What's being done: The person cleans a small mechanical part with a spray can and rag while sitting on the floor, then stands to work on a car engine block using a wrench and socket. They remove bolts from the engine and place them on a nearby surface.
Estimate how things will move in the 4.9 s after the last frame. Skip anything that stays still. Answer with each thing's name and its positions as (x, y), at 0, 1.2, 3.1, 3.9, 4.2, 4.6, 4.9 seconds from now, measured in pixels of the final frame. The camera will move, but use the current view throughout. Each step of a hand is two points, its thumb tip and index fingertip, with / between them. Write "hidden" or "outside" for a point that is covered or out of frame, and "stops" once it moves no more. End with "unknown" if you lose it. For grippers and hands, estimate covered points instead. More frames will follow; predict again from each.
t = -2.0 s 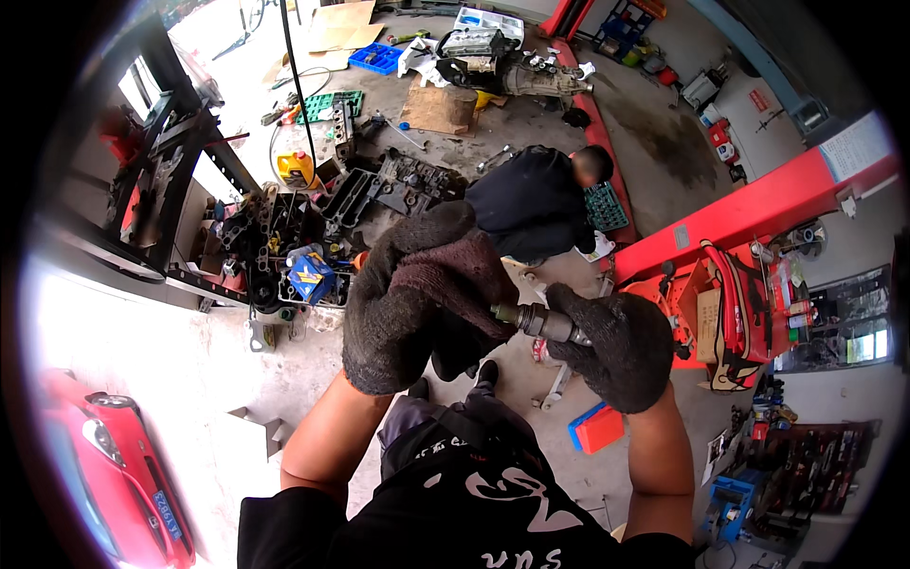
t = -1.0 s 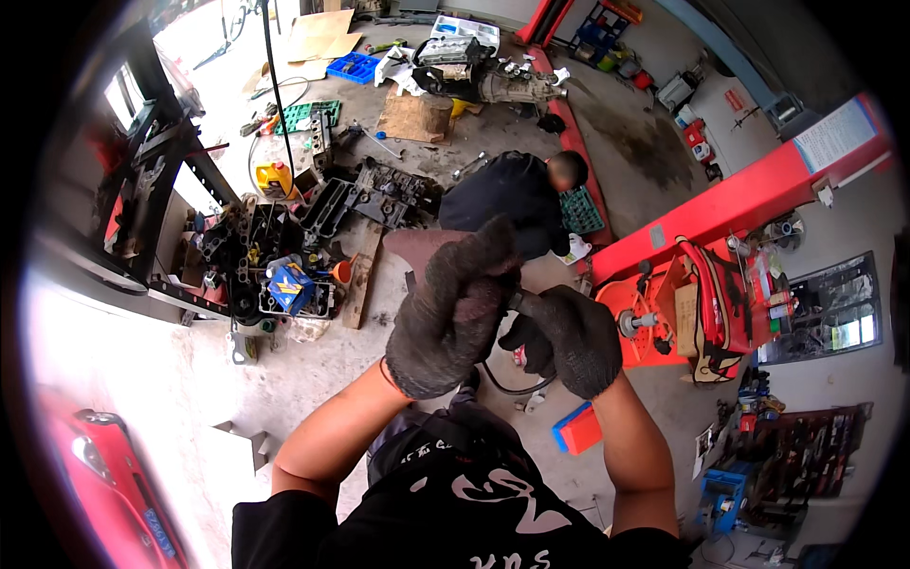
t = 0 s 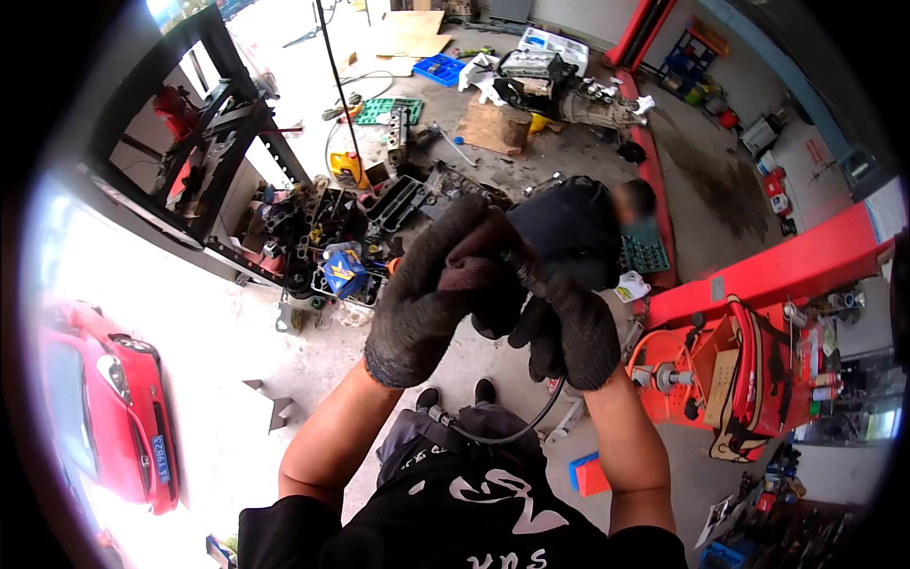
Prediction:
metal oxygen sensor with cable: (526, 270) (651, 385) (178, 411) (96, 372) (91, 337) (77, 302) (80, 265)
dark maroon rag: (488, 270) (605, 333) hidden hidden hidden hidden hidden
left hand: (478, 286)/(479, 207) (609, 307)/(619, 280) (188, 425)/(191, 400) (96, 372)/(102, 364) (91, 343)/(97, 341) (76, 305)/(81, 305) (77, 268)/(83, 266)
right hand: (558, 276)/(516, 317) (648, 398)/(640, 399) (277, 291)/(270, 312) (90, 344)/(95, 355) (89, 344)/(94, 337) (74, 292)/(78, 298) (77, 262)/(79, 262)

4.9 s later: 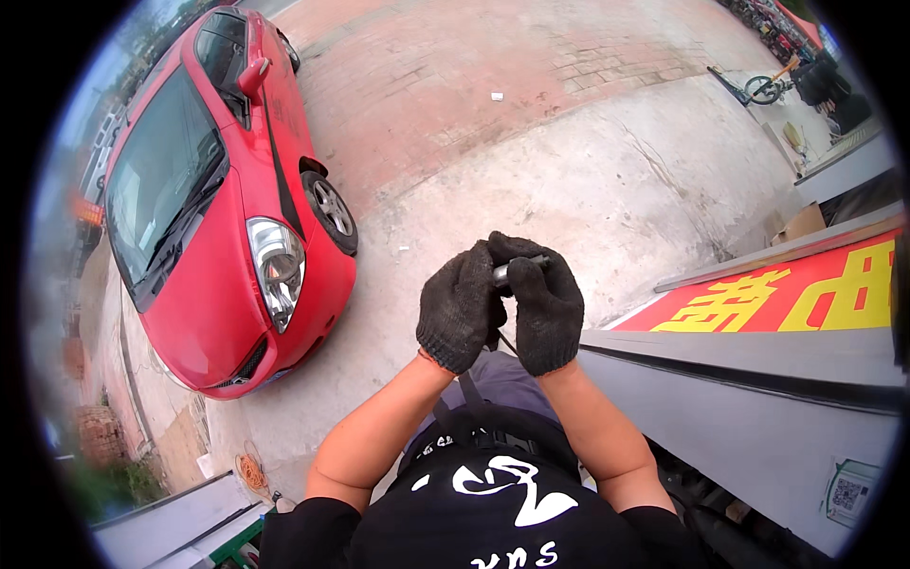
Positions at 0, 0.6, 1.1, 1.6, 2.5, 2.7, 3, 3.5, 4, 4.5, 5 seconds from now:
metal oxygen sensor with cable: (512, 270) (649, 97) (730, 134) (774, 179) (788, 243) (789, 238) (789, 228) (770, 219) (777, 223) stops
red spray can with straw: hidden (764, 305) (764, 305) (764, 305) (759, 312) (761, 314) (794, 272) (790, 249) stops
left hand: (482, 249)/(503, 263) (655, 98)/(646, 115) (730, 128)/(723, 139) (775, 176)/(770, 180) (789, 242)/(786, 239) (790, 237)/(788, 233) (790, 229)/(788, 224) (772, 214)/(769, 214) (778, 221)/(776, 219) stops
right hand: (520, 255)/(506, 238) (681, 115)/(659, 110) (733, 155)/(726, 152) (788, 218)/(783, 221) (763, 319)/(755, 321) (765, 318)/(759, 325) (797, 277)/(797, 277) (789, 246)/(793, 240) stops

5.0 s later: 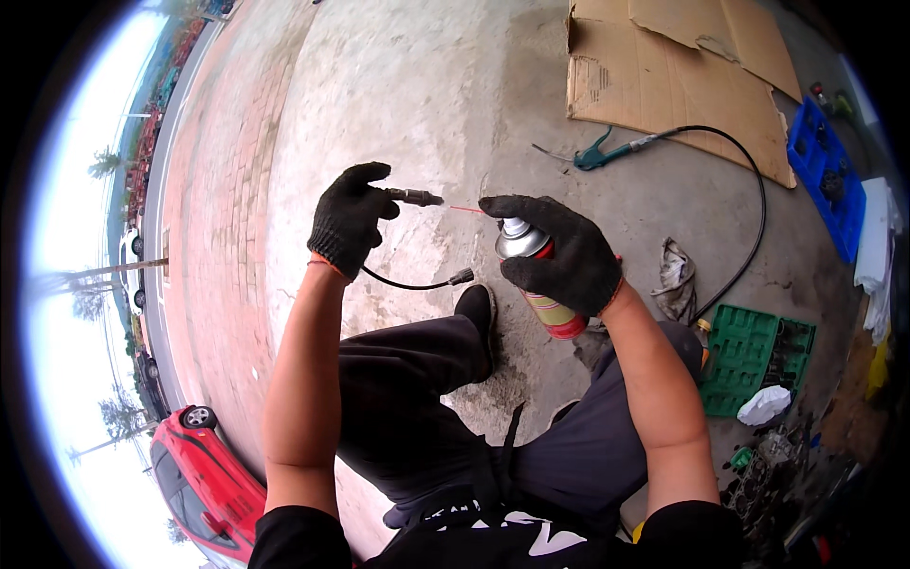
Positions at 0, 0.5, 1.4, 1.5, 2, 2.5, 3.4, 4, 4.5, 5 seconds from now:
metal oxygen sensor with cable: (412, 196) (414, 198) (403, 196) (399, 198) (379, 200) (408, 197) (423, 211) (429, 205) (435, 200) (443, 200)
red spray can with straw: (540, 276) (548, 269) (555, 261) (559, 252) (573, 248) (568, 264) (562, 287) (560, 288) (579, 282) (590, 284)
left hand: (384, 195)/(387, 172) (378, 214)/(388, 188) (369, 207)/(378, 189) (371, 201)/(376, 183) (377, 201)/(370, 205) (394, 202)/(405, 220) (407, 224)/(412, 218) (412, 193)/(410, 230) (416, 200)/(417, 214) (420, 200)/(425, 206)
right hand: (513, 263)/(499, 207) (530, 246)/(517, 195) (538, 232)/(529, 178) (549, 219)/(540, 164) (571, 206)/(563, 163) (555, 231)/(539, 177) (536, 256)/(522, 214) (525, 257)/(515, 219) (548, 239)/(543, 202) (560, 238)/(552, 201)

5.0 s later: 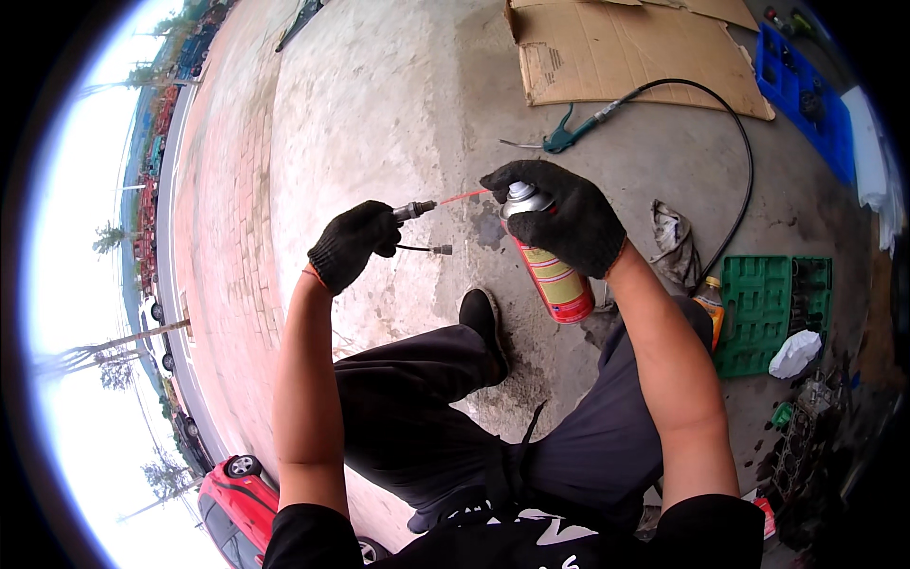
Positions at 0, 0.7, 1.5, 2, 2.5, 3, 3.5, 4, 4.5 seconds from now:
metal oxygen sensor with cable: (411, 211) (414, 213) (406, 222) (424, 246) (483, 271) (535, 282) (546, 280) (561, 297) (568, 325)
red spray can with straw: (547, 256) (587, 219) (553, 194) (550, 205) stops
dirty white-grey rag: (674, 245) (674, 245) (674, 245) (671, 240) (580, 227) (542, 260) (606, 247) (580, 274) (558, 291)
left hand: (388, 215)/(397, 220) (391, 221)/(395, 243) (385, 221)/(397, 239) (403, 252)/(399, 266) (443, 263)/(454, 284) (515, 355)/(536, 281) (507, 296)/(511, 290) (524, 314)/(543, 298) (518, 336)/(551, 304)
right hand: (515, 219)/(499, 185) (586, 163)/(580, 133) (542, 213)/(552, 160) (673, 246)/(695, 241) (605, 256)/(613, 195) (570, 286)/(564, 243) (659, 228)/(633, 201) (603, 291)/(607, 228) (603, 330)/(609, 253)

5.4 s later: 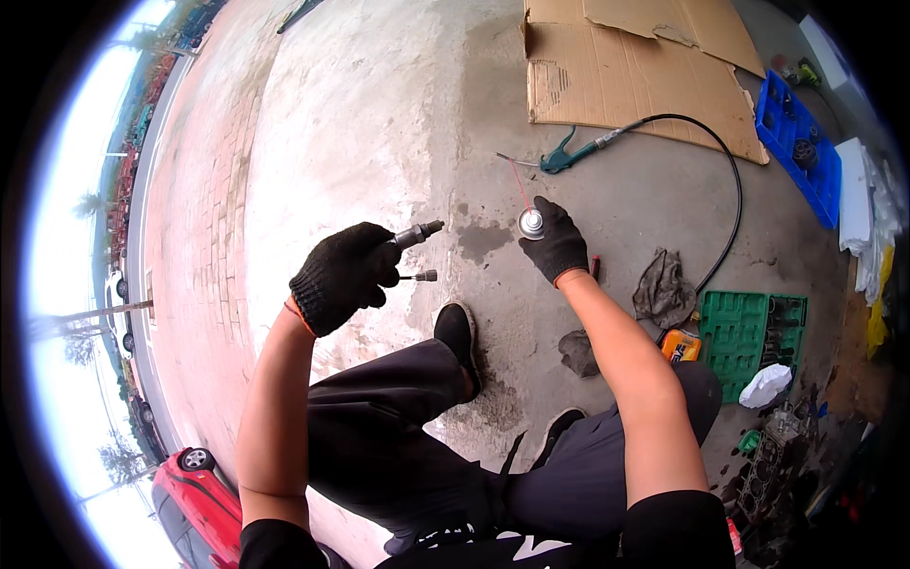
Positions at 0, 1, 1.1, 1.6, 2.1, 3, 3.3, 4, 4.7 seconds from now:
metal oxygen sensor with cable: (414, 235) (415, 239) (421, 243) (362, 264) (362, 292) (334, 271) (334, 284) (338, 287) (348, 282)
red spray can with straw: (533, 225) (542, 310) (544, 311) (581, 221) (476, 192) stops
teal air blow gun with hose: (557, 159) (557, 159) (557, 159) (557, 159) (557, 159) (425, 280) (415, 292) (423, 290) (420, 305)
left hand: (394, 247)/(397, 246) (402, 246)/(395, 256) (398, 245)/(393, 263) (346, 271)/(349, 283) (341, 296)/(354, 302) (327, 283)/(331, 286) (328, 291)/(329, 297) (330, 293)/(329, 299) (338, 291)/(343, 298)
right hand: (526, 241)/(540, 199) (522, 319)/(497, 249) (532, 315)/(506, 242) (595, 247)/(595, 199) (599, 167)/(572, 139) (440, 297)/(447, 285) (431, 300)/(443, 291) (438, 304)/(451, 297) (434, 308)/(446, 304)

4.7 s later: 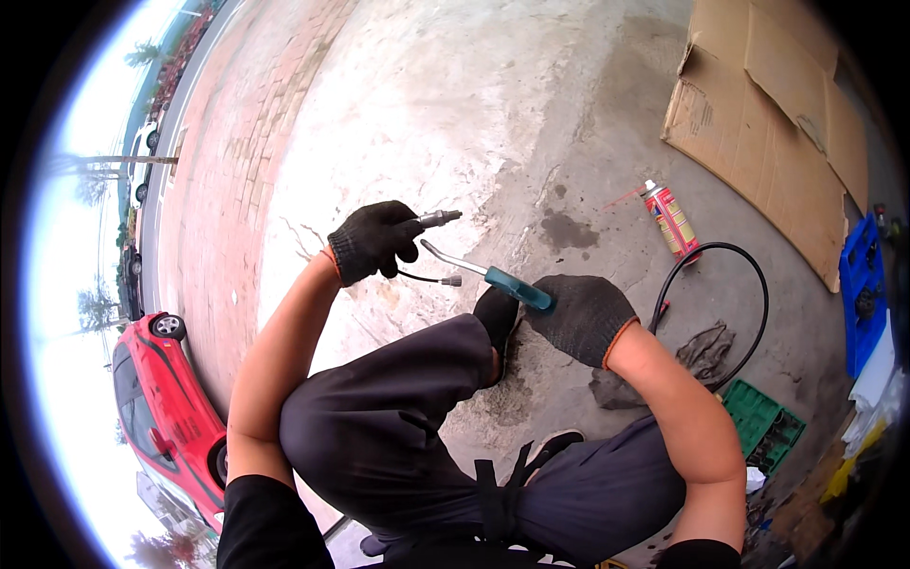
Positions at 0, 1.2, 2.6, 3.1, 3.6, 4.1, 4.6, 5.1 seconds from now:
metal oxygen sensor with cable: (434, 219) (433, 206) (737, 544) (742, 562) (793, 527) (850, 402) (872, 407) (774, 510)
teal air blow gun with hose: (516, 287) (540, 266) hidden hidden hidden hidden (729, 378) (676, 351)
left hand: (419, 225)/(418, 233) (412, 210)/(421, 212) (739, 475)/(769, 454) (741, 493)/(789, 448) (778, 474)/(817, 415) (745, 452)/(761, 421) (758, 361)/(813, 321) (678, 388)/(687, 378)
right hand: (534, 300)/(542, 297) (544, 299)/(556, 291) outside/(794, 563) unknown

